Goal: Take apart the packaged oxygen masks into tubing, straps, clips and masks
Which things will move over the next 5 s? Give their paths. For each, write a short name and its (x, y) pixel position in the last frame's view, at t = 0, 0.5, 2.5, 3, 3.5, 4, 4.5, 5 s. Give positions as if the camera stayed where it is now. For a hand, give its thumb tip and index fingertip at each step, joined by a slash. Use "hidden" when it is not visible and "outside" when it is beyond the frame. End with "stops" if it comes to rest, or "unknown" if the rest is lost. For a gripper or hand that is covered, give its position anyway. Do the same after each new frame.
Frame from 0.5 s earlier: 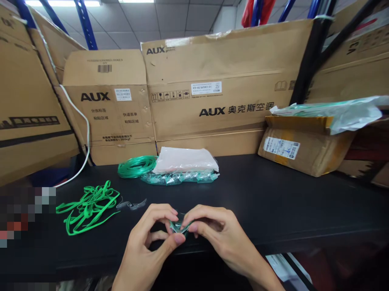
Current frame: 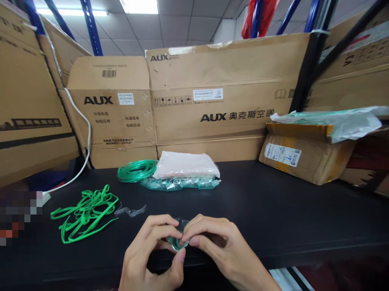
clear green oxygen mask: (179, 235) (179, 232) hidden (187, 226) (190, 225) (193, 243) (190, 239) (190, 242)

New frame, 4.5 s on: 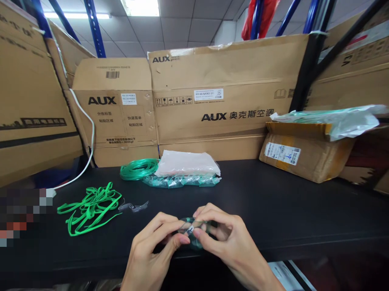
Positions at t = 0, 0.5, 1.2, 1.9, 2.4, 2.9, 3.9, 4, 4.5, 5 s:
clear green oxygen mask: (192, 232) (192, 234) (196, 245) (196, 241) (195, 238) (194, 231) (191, 238) (192, 238) (194, 243) (192, 242)
left hand: (183, 232)/(189, 233) (184, 235)/(190, 232) (185, 241)/(190, 242) (187, 240)/(191, 238) (191, 247)/(191, 249) (192, 240)/(191, 245) (192, 245)/(190, 242) (190, 244)/(189, 247) (192, 247)/(191, 242) (190, 244)/(189, 236)
right hand: (191, 230)/(193, 233) (191, 233)/(192, 233) (194, 249)/(197, 245) (195, 240)/(193, 238) (194, 262)/(197, 248) (193, 242)/(198, 252) (192, 244)/(194, 255) (191, 248)/(194, 246) (189, 264)/(197, 257) (194, 248)/(196, 261)

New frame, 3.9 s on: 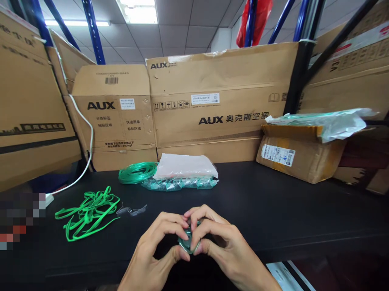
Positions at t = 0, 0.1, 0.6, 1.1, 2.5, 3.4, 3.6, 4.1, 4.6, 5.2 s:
clear green oxygen mask: (188, 240) (188, 240) (190, 244) (189, 244) (187, 242) (188, 240) (189, 241) (189, 237) (190, 238) (203, 215)
left hand: (188, 247)/(187, 244) (187, 246)/(186, 249) (189, 249)/(187, 243) (187, 246)/(186, 238) (183, 241)/(183, 242) (181, 241)/(185, 241) (182, 239)/(186, 239) (181, 236)/(188, 245) (180, 236)/(190, 246) (199, 195)/(204, 194)
right hand: (189, 246)/(190, 256) (187, 250)/(190, 247) (185, 265)/(193, 258) (190, 250)/(192, 262) (188, 246)/(189, 258) (188, 251)/(191, 245) (193, 246)/(194, 250) (191, 239)/(193, 245) (191, 238)/(194, 246) (200, 217)/(193, 200)

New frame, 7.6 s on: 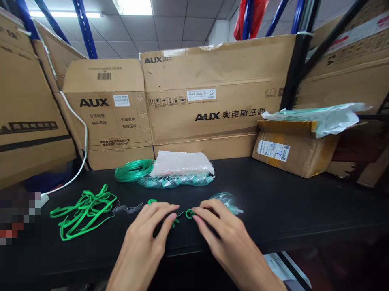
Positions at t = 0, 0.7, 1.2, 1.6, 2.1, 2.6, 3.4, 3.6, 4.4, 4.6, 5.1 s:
clear green oxygen mask: (225, 203) (225, 203) (225, 203) (225, 203) (225, 203) (225, 203) (202, 207) (200, 209) (199, 208) (198, 208) (194, 213)
green elastic strap: (173, 214) (157, 208) (170, 204) (168, 203) (169, 201) (164, 201) (162, 199) (161, 199) (162, 202) (162, 202) (163, 205)
left hand: (172, 213)/(178, 207) (181, 219)/(191, 206) (187, 221)/(194, 202) (188, 215)/(193, 208) (185, 216)/(190, 215) (193, 223)/(200, 217) (186, 212)/(190, 210) (185, 211)/(189, 208) (183, 211)/(185, 210) (184, 211)/(187, 210) (188, 216)/(189, 217)
right hand: (200, 215)/(189, 212) (193, 216)/(186, 222) (198, 214)/(194, 221) (197, 213)/(194, 214) (199, 221)/(197, 223) (200, 220)/(195, 228) (207, 197)/(203, 189) (202, 201)/(196, 193) (201, 205)/(191, 202) (199, 206)/(189, 203) (199, 207)/(196, 198)

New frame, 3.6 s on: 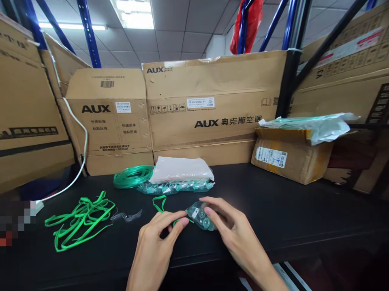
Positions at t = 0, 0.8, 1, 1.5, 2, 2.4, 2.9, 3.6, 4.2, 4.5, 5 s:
clear green oxygen mask: (201, 216) (201, 215) (199, 216) (195, 220) (197, 215) (196, 225) (198, 242) (197, 237) (197, 235) (197, 237) (199, 232)
green elastic strap: (162, 206) (162, 209) (162, 209) (163, 212) (164, 212) (166, 212) (170, 211) (180, 233) (187, 233) (191, 233) (189, 227)
left hand: (185, 218)/(189, 215) (184, 218)/(186, 218) (185, 219)/(187, 218) (189, 223)/(190, 225) (191, 224)/(192, 221) (186, 222)/(188, 222) (189, 227)/(196, 218) (193, 234)/(195, 226) (192, 235)/(193, 228) (192, 235)/(194, 228) (195, 234)/(194, 221)
right hand: (203, 208)/(197, 200) (202, 212)/(192, 209) (201, 213)/(190, 210) (201, 214)/(197, 205) (196, 221)/(197, 225) (199, 218)/(198, 226) (198, 221)/(194, 233) (204, 220)/(204, 232) (222, 213)/(222, 223) (237, 208)/(238, 217) (200, 229)/(196, 208)

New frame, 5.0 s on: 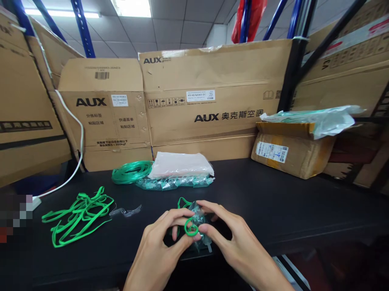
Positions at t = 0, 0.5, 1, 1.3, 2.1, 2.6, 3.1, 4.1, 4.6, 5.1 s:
clear green oxygen mask: (199, 227) (207, 229) (207, 228) (209, 226) (201, 247) (196, 241) (194, 254) (201, 220) (198, 224) (195, 235)
green elastic strap: (189, 222) (188, 219) (189, 221) (190, 223) (189, 259) (186, 256) (187, 230) (185, 233) (185, 239) (187, 238)
left hand: (196, 229)/(194, 216) (166, 221)/(171, 213) (178, 234)/(184, 226) (182, 230)/(184, 224) (180, 225)/(181, 221) (180, 230)/(186, 217) (183, 231)/(186, 227) (178, 217)/(174, 219) (179, 220)/(181, 220) (179, 224)/(183, 223)
right hand: (200, 224)/(196, 203) (204, 221)/(197, 203) (204, 222)/(196, 202) (204, 224)/(198, 201) (204, 267)/(193, 238) (192, 254)/(181, 227) (188, 284)/(177, 243) (201, 234)/(202, 211) (199, 239)/(198, 215) (197, 238)/(187, 228)

